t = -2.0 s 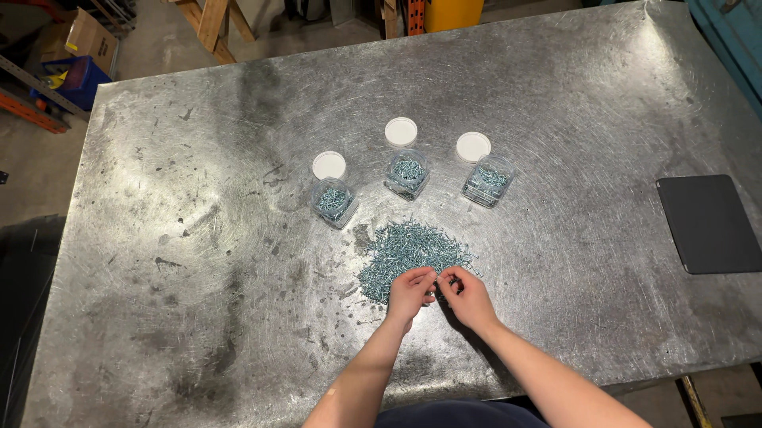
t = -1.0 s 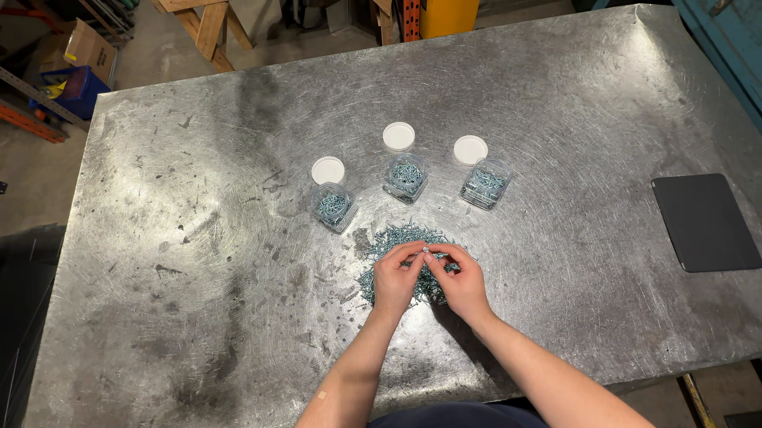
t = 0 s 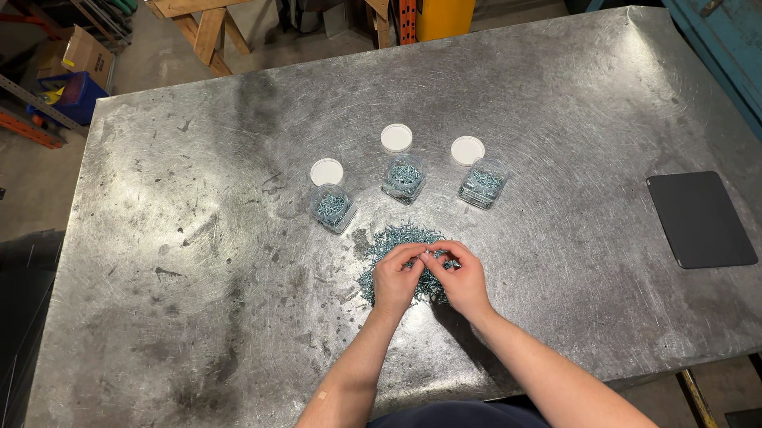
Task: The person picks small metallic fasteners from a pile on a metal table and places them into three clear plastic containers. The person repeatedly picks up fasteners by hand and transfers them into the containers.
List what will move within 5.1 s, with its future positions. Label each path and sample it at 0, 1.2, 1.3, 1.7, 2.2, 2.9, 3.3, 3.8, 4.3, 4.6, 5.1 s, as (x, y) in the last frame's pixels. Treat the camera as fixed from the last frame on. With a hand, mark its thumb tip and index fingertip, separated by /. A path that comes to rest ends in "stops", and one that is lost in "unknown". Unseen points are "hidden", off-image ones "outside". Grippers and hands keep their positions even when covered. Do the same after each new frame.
small metal screw: (426, 251) (427, 250) (427, 250) (427, 255) (446, 252) (490, 175) (486, 172) hidden hidden hidden hidden
small metal screw: hidden hidden hidden hidden hidden hidden hidden hidden (443, 273) (446, 270) (429, 299)
left hand: (425, 255)/(427, 249) (425, 257)/(426, 252) (425, 257)/(426, 254) (426, 262)/(426, 258) (413, 275)/(406, 259) (398, 308)/(391, 295) (397, 309)/(392, 296) (407, 308)/(405, 298) (403, 309)/(404, 299) (407, 306)/(409, 298) (428, 308)/(427, 301)
right hand: (424, 256)/(427, 250) (427, 255)/(427, 245) (426, 255)/(426, 246) (430, 259)/(426, 251) (448, 258)/(443, 249) (493, 179)/(492, 180) (489, 176)/(485, 171) (444, 277)/(447, 270) (438, 277)/(443, 271) (445, 270)/(445, 272) (433, 301)/(431, 303)

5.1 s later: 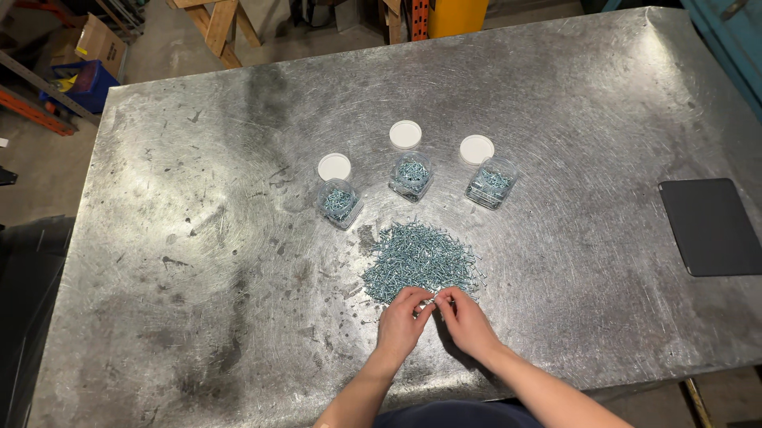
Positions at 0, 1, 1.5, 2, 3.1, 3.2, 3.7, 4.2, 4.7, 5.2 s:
small metal screw: (435, 297) (429, 266) (430, 265) (433, 267) (506, 171) (504, 172) (490, 166) hidden hidden hidden
left hand: (433, 306)/(433, 298) (428, 264)/(431, 259) (430, 264)/(432, 259) (432, 271)/(433, 266) (420, 302)/(418, 293) (417, 305)/(415, 296) (416, 308)/(417, 301) (413, 306)/(414, 300) (408, 311)/(407, 303) (407, 309)/(408, 302)
right hand: (439, 299)/(436, 301) (430, 276)/(432, 261) (432, 274)/(432, 261) (438, 273)/(434, 264) (507, 174)/(505, 174) (505, 174)/(504, 175) (494, 168)/(494, 173) (426, 220)/(428, 219) (421, 236)/(422, 236) (425, 231)/(428, 235)

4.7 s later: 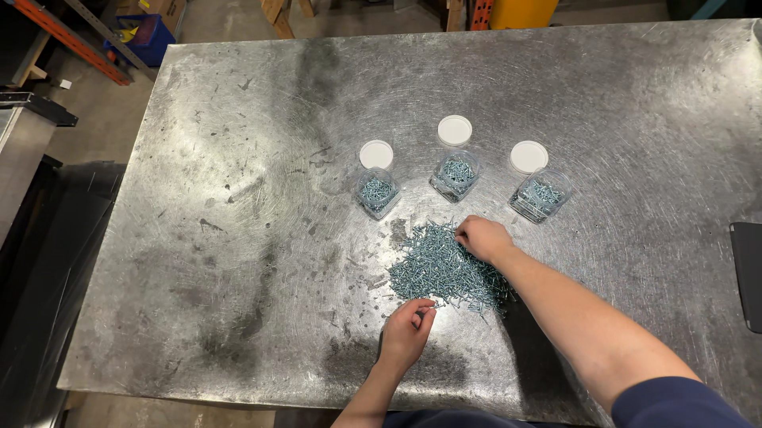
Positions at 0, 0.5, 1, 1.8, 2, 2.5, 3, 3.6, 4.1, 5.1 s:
small metal screw: (457, 234) (462, 233) (451, 291) (457, 272) (459, 272) (461, 273) (458, 292) (527, 224) (555, 185) hidden
left hand: (433, 313)/(433, 305) (433, 311)/(434, 304) (450, 300)/(449, 289) (456, 273)/(453, 272) (456, 272)/(453, 271) (462, 276)/(461, 273) (459, 293)/(459, 289) (457, 298)/(449, 291) (431, 305)/(431, 306) (439, 308)/(437, 311)
right hand: (456, 238)/(457, 238) (462, 234)/(464, 238) (453, 289)/(451, 293) (451, 304)/(459, 273) (452, 303)/(460, 273) (457, 303)/(467, 272) (457, 301)/(460, 284) (528, 228)/(527, 223) (557, 189)/(556, 184) (465, 290)/(471, 282)

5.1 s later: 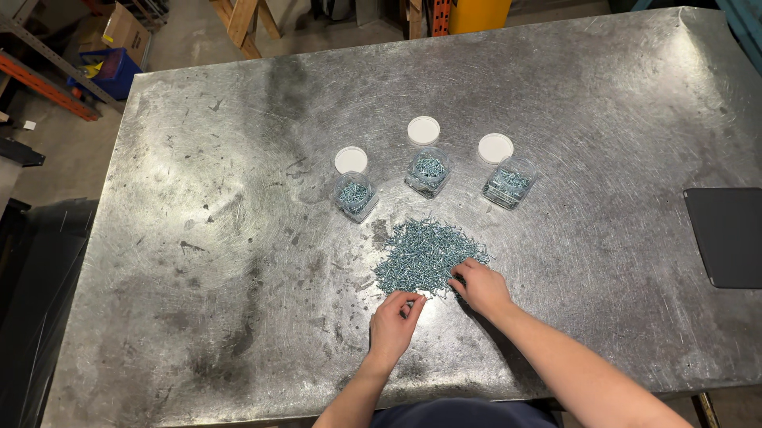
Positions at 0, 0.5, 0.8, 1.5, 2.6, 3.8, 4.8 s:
small metal screw: hidden (451, 278) (442, 296) (438, 253) (441, 251) (533, 174) hidden
left hand: (424, 299)/(423, 303) (428, 300)/(428, 289) (438, 302)/(439, 295) (435, 256)/(434, 250) (443, 254)/(442, 248) (422, 281)/(420, 274) (409, 284)/(412, 281)
right hand: (449, 281)/(454, 273) (450, 279)/(452, 281) (445, 299)/(446, 298) (444, 278)/(441, 257) (447, 267)/(448, 249) (532, 177)/(534, 170) (447, 255)/(444, 249)

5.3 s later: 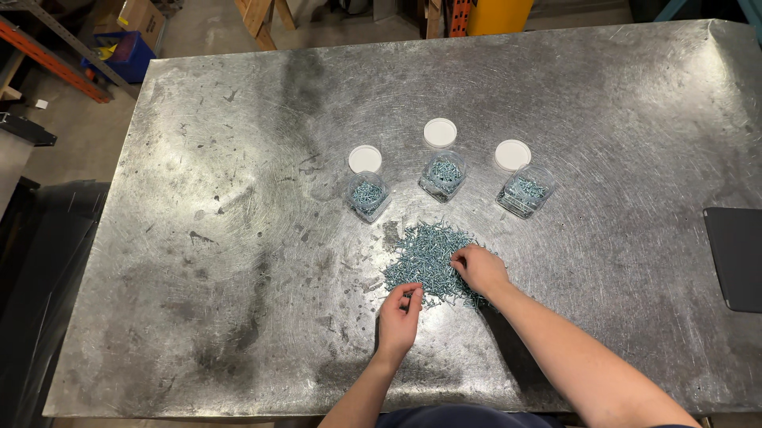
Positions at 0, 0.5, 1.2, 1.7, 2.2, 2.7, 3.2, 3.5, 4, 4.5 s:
small metal screw: (454, 259) (462, 251) (460, 266) (457, 265) (452, 279) (459, 280) (457, 264) stops
left hand: (419, 290)/(423, 287) (427, 293)/(431, 289) (444, 277)/(438, 268) (438, 272)/(434, 271) (448, 278)/(446, 277) (458, 285)/(457, 281) (456, 269)/(455, 266) stops
right hand: (452, 263)/(454, 263) (462, 253)/(461, 254) (459, 270)/(459, 267) (459, 268)/(456, 263) (456, 284)/(453, 278) (462, 284)/(461, 277) (461, 285)/(458, 269) stops

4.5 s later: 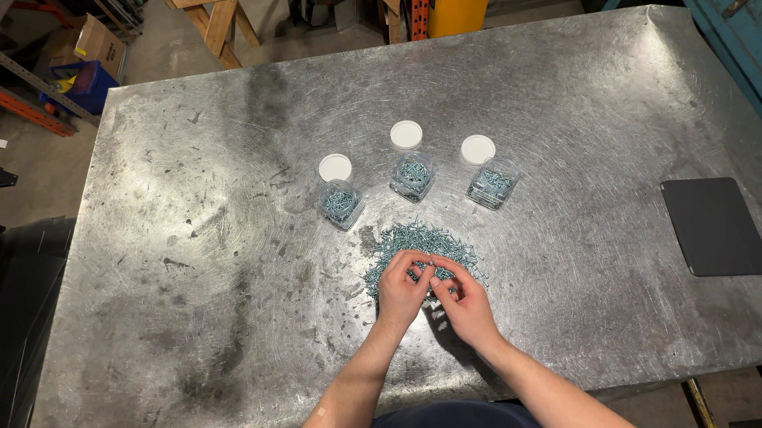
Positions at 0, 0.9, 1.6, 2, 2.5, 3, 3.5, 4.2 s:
small metal screw: (431, 262) (432, 268) (502, 189) (503, 171) hidden hidden hidden hidden
small metal screw: hidden hidden hidden hidden hidden hidden (440, 257) (437, 284)
left hand: (429, 264)/(428, 264) (432, 271)/(430, 268) (429, 293)/(426, 289) (415, 298)/(414, 294) (418, 301)/(419, 297) (415, 299)/(417, 296) (414, 300)/(416, 297) (435, 284)/(434, 283)
right hand: (435, 280)/(431, 263) (436, 281)/(433, 268) (500, 189)/(505, 191) (504, 172)/(507, 173) (451, 239)/(452, 241) (438, 265)/(440, 258) (440, 261)/(441, 260) (440, 291)/(438, 287)

